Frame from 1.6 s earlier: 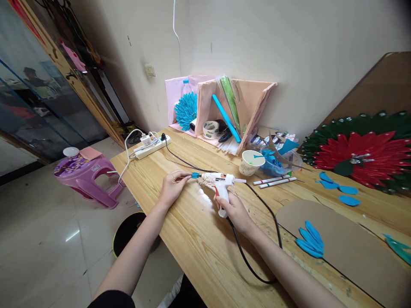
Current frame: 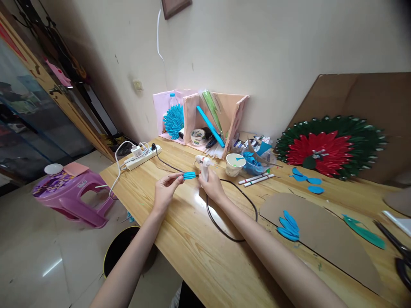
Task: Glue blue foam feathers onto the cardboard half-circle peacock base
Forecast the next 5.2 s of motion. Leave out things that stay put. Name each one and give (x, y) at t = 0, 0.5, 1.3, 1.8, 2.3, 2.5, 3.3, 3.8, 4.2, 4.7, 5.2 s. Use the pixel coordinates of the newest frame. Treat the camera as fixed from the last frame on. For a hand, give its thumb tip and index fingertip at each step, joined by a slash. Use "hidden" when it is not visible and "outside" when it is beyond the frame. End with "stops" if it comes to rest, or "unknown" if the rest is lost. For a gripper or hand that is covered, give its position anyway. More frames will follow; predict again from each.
blue foam feather: (189, 175) (264, 189) (310, 213) (314, 217) stops
left hand: (183, 177)/(183, 174) (258, 188)/(256, 184) (301, 210)/(299, 208) (306, 215)/(307, 214) stops
right hand: (200, 175)/(199, 175) (268, 198)/(263, 196) (331, 226)/(325, 223) (329, 226)/(325, 226) (330, 227)/(326, 226) (332, 228)/(328, 225) (332, 227)/(326, 226) (332, 229)/(326, 228) (331, 228)/(326, 227) stops

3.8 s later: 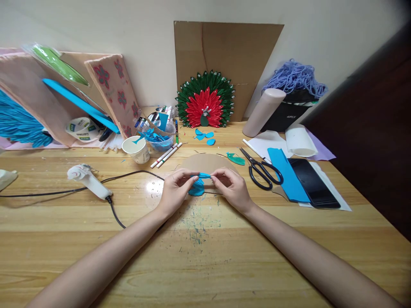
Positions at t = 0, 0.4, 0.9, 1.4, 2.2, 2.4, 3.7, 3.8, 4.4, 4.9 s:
left hand: (198, 178)/(200, 175) (197, 178)/(200, 174) (196, 178)/(199, 174) (198, 178)/(200, 175) (197, 178)/(199, 174) (197, 178)/(199, 174) (200, 167)/(201, 168) (200, 167)/(201, 168) (200, 166)/(202, 169) (201, 165)/(205, 165)
right hand: (214, 178)/(212, 178) (213, 178)/(212, 178) (214, 178)/(211, 177) (213, 178)/(209, 178) (215, 176)/(211, 172) (212, 180)/(209, 177) (219, 170)/(215, 171) (218, 170)/(214, 171) (213, 176)/(209, 176) (213, 177)/(208, 178)

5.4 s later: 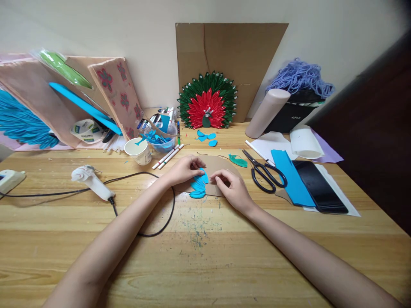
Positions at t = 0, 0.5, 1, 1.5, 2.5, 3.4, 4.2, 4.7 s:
left hand: (204, 173)/(206, 168) (200, 162)/(199, 166) (200, 164)/(199, 168) (201, 165)/(200, 169) (200, 164)/(199, 166) (203, 175)/(200, 167) (205, 178)/(200, 167) (206, 178)/(202, 167)

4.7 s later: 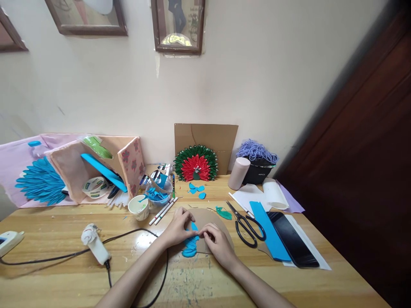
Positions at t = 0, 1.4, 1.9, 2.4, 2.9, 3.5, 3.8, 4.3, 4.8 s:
blue foam feather: (195, 228) (196, 232) (197, 230) (197, 233) (200, 234) (201, 227) stops
left hand: (198, 234)/(194, 222) (193, 219)/(193, 225) (192, 218)/(194, 225) (193, 221)/(194, 225) (193, 221)/(196, 224) (198, 225)/(199, 224) (198, 229)/(200, 225) (199, 233)/(200, 227) (198, 228)/(199, 228)
right hand: (205, 233)/(200, 238) (199, 239)/(196, 234) (206, 235)/(200, 233) (207, 233)/(202, 232) (207, 237)/(201, 234) (206, 231)/(204, 229) (205, 232)/(204, 230) (205, 231)/(202, 231) (202, 235)/(202, 233)

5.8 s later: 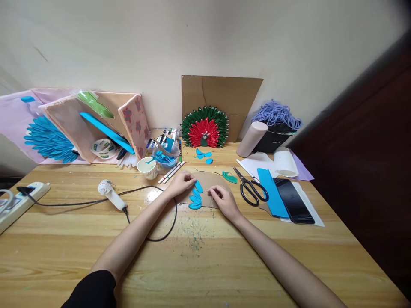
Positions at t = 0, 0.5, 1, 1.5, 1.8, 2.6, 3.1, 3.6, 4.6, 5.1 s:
left hand: (197, 180)/(195, 183) (199, 183)/(197, 184) (200, 183)/(197, 184) (202, 179)/(200, 184) (205, 181)/(199, 192) (205, 184)/(200, 190) (201, 180)/(200, 186) (202, 183)/(198, 187) (200, 182)/(200, 182) (200, 182)/(199, 182)
right hand: (211, 190)/(208, 194) (207, 196)/(202, 197) (208, 196)/(202, 196) (210, 192)/(211, 195) (211, 196)/(209, 197) (212, 191)/(210, 191) (211, 191)/(209, 192) (208, 192)/(207, 194) (206, 196)/(202, 196) (206, 198)/(200, 197)

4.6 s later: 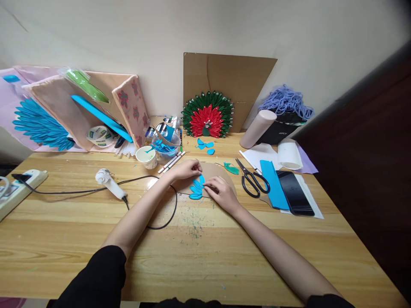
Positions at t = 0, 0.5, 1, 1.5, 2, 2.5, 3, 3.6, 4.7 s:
blue foam feather: (202, 180) (201, 180) (201, 180) (201, 179) (202, 180) (205, 180) (210, 179) (213, 184) (205, 177)
left hand: (201, 173)/(201, 172) (201, 173)/(199, 173) (197, 182)/(197, 181) (199, 181)/(197, 181) (199, 183)/(200, 182) (200, 175)/(200, 174) (196, 167)/(198, 166) (199, 169)/(192, 171) (202, 162)/(201, 162)
right hand: (207, 187)/(202, 186) (206, 188)/(201, 187) (207, 187)/(201, 185) (207, 187)/(201, 185) (208, 186)/(200, 185) (211, 185)/(205, 184) (210, 184)/(211, 176) (215, 187)/(215, 185) (204, 174)/(208, 173)

